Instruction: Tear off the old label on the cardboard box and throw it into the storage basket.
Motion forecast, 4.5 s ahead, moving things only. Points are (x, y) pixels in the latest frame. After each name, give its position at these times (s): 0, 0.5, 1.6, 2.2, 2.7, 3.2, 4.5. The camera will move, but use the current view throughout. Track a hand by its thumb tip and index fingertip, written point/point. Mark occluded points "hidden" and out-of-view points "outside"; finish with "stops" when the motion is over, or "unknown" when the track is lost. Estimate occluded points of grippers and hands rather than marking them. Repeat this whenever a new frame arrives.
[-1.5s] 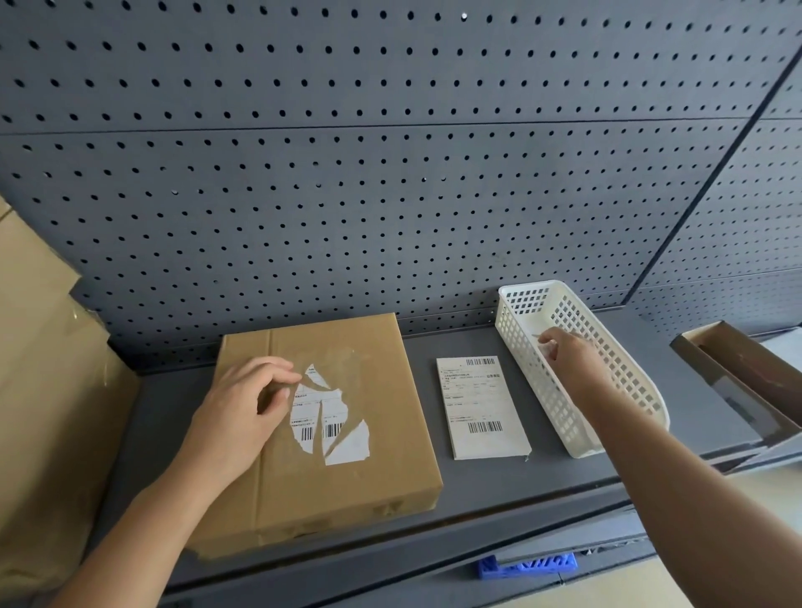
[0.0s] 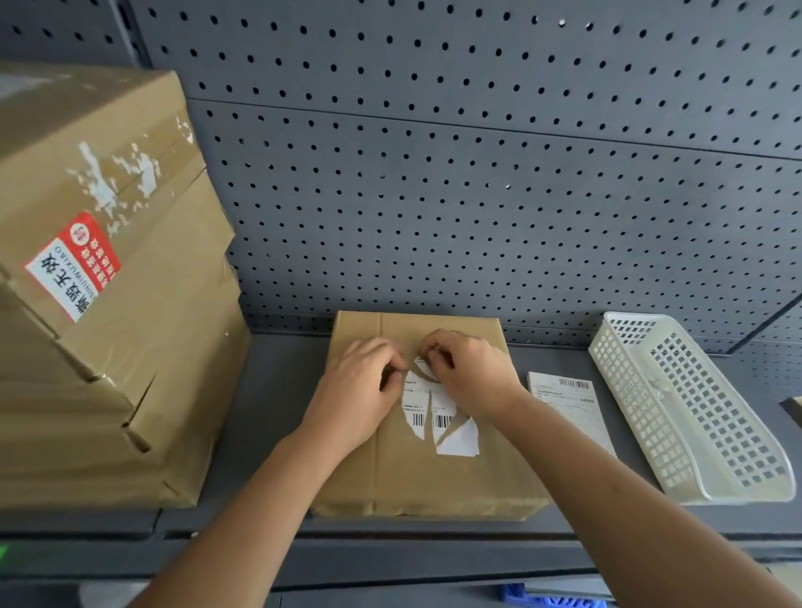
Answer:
small triangular white label scrap: (424, 366) (424, 366) (424, 366) (424, 368) (419, 365) hidden (670, 369)
right hand: (438, 352)/(423, 357) (440, 351)/(425, 357) (439, 346)/(421, 354) (444, 347)/(430, 360) (419, 365)/(415, 358) (426, 354)/(427, 359) (682, 369)/(669, 362)

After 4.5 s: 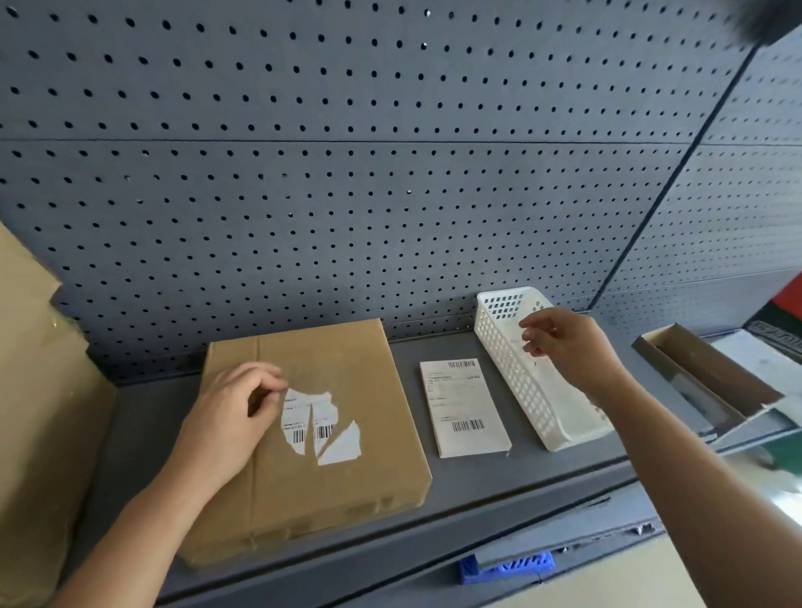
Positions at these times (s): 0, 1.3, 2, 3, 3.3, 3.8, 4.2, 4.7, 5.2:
right hand: (535, 332)/(525, 328) (549, 329)/(534, 329) (328, 385)/(308, 387) (310, 377)/(296, 387) (308, 377)/(296, 389) (307, 374)/(291, 386) (320, 383)/(302, 403) (303, 387)/(287, 393) (301, 391)/(293, 392)

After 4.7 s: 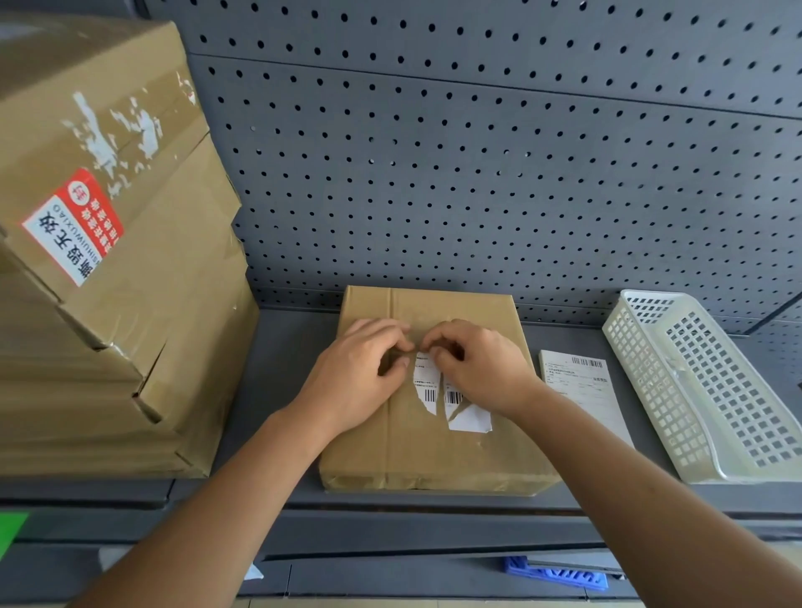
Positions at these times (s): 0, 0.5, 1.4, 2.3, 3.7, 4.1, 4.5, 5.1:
white label corner scrap: (425, 359) (421, 358) (430, 361) (549, 301) (681, 374) hidden hidden hidden
right hand: (435, 348)/(420, 351) (430, 351)/(423, 350) (438, 352)/(432, 356) (563, 301)/(549, 291) (685, 383)/(678, 384) (701, 331)/(684, 321) (485, 358)/(459, 348) (466, 363)/(447, 352)

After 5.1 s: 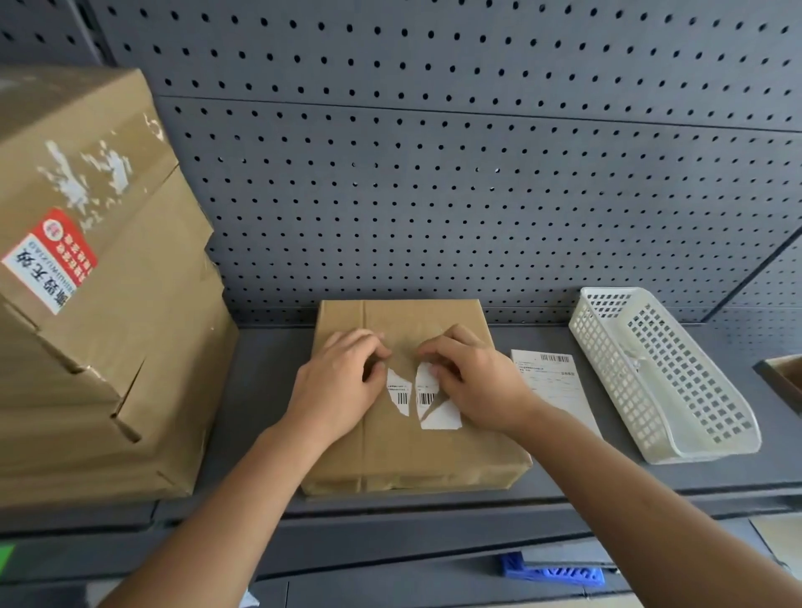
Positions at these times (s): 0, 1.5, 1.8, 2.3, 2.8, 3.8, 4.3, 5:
long white barcode label strip: (426, 387) (489, 308) (553, 320) (650, 358) (643, 355) (626, 348) stops
right hand: (436, 366)/(418, 357) (478, 316)/(485, 297) (565, 317)/(564, 309) (657, 353)/(650, 343) (637, 361)/(625, 359) (513, 332)/(493, 332) (412, 361)/(392, 364) (405, 361)/(388, 364)

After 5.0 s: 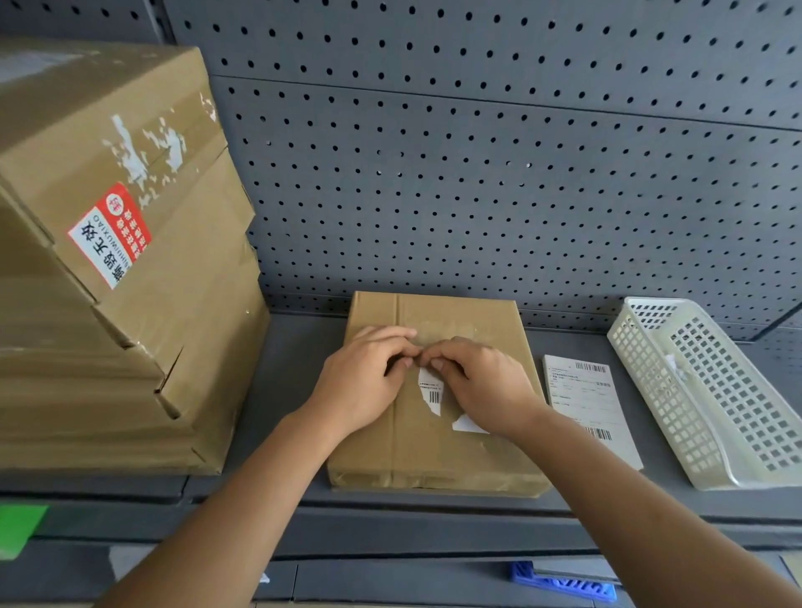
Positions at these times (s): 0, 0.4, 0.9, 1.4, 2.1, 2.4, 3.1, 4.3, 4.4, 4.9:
small white barcode label scrap: (432, 389) (432, 389) (432, 389) (432, 389) (432, 389) (432, 389) (429, 387) (499, 363) (541, 341) (700, 364)
right hand: (438, 358)/(421, 360) (439, 356)/(424, 363) (437, 358)/(421, 368) (442, 357)/(428, 371) (439, 363)/(419, 366) (434, 370)/(419, 369) (426, 369)/(420, 362) (507, 356)/(504, 361) (548, 345)/(544, 343) (706, 360)/(701, 360)

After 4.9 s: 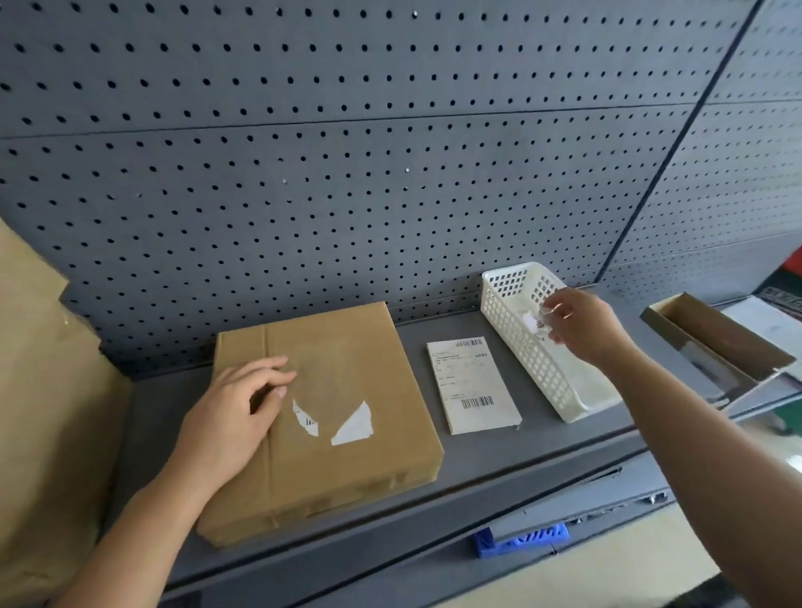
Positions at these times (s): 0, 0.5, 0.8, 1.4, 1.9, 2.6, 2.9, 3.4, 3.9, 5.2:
right hand: (550, 312)/(546, 312) (548, 329)/(546, 341) (553, 334)/(552, 331) (359, 378)/(337, 390) (304, 388)/(292, 397) (309, 386)/(297, 399) (306, 387)/(294, 399) (311, 387)/(301, 404) (308, 393)/(292, 404) (312, 406)/(298, 416)

